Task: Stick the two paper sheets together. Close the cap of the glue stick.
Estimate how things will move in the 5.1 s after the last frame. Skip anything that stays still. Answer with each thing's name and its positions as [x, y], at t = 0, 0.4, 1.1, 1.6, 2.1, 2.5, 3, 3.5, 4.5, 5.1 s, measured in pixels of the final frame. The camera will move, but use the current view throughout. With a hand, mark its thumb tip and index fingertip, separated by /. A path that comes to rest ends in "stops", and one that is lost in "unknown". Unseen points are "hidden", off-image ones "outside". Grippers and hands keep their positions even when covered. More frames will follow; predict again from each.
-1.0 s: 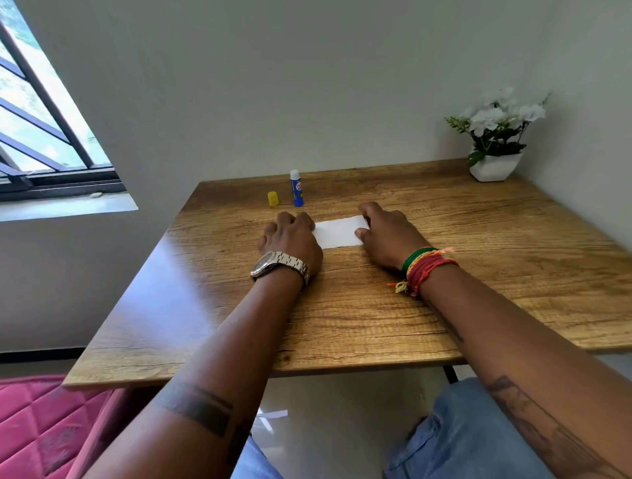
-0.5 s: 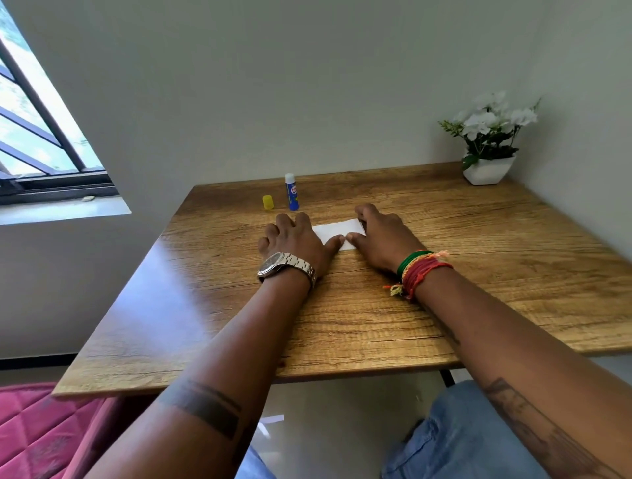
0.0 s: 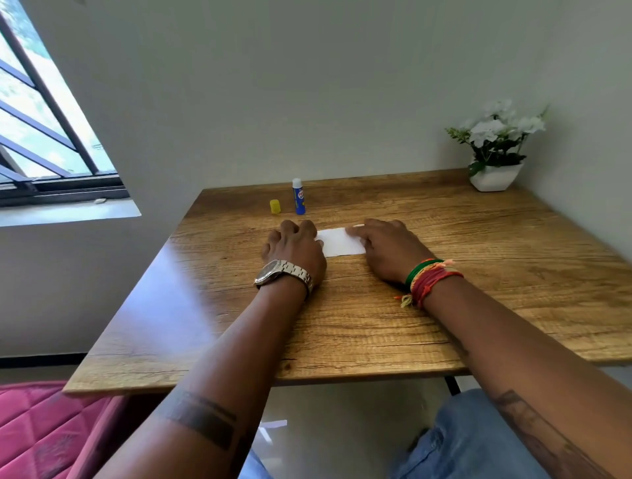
white paper sheets stuck together: [339, 241] [342, 241] [360, 217] [363, 191] [380, 201] stops
blue glue stick: [299, 197] [299, 197] [299, 197] [299, 197] [299, 197] [298, 192] [288, 195] [288, 196] [289, 195] [270, 191]
left hand: [321, 241]/[315, 229] [322, 245]/[315, 233] [324, 232]/[321, 219] [330, 209]/[328, 211] [268, 191]/[271, 194] [296, 182]/[292, 177] [284, 186]/[286, 185] [284, 186]/[286, 186] [283, 188]/[286, 186] [264, 181]/[274, 183]
right hand: [364, 240]/[348, 221] [364, 244]/[367, 229] [359, 223]/[374, 220] [362, 189]/[372, 190] [287, 205]/[307, 189] [295, 190]/[292, 183] [282, 214]/[287, 211] [286, 213]/[286, 216] [282, 214]/[289, 216] [282, 216]/[287, 205]

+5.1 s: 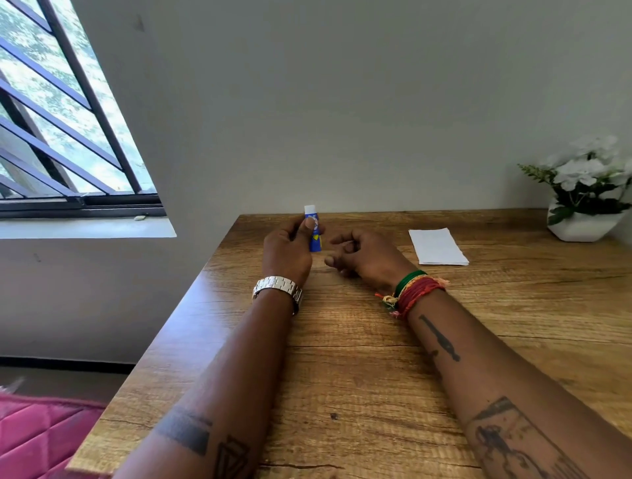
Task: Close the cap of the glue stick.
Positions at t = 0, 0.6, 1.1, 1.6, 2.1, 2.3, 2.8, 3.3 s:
blue glue stick: [313, 228] [317, 233] [349, 243] [348, 243] [343, 249] [342, 249] [343, 243] [382, 229]
yellow glue stick cap: hidden [329, 228] [371, 225] [366, 227] [350, 224] [346, 224] [346, 220] [381, 208]
left hand: [309, 219]/[319, 221] [312, 229]/[321, 237] [353, 238]/[354, 232] [354, 240]/[352, 235] [345, 233]/[347, 241] [345, 232]/[346, 239] [345, 229]/[346, 230] [368, 223]/[373, 217]
right hand: [326, 258]/[331, 245] [328, 230]/[331, 229] [378, 226]/[368, 226] [373, 228]/[363, 228] [344, 256]/[350, 216] [329, 271]/[347, 209] [334, 264]/[347, 206] [381, 228]/[383, 217]

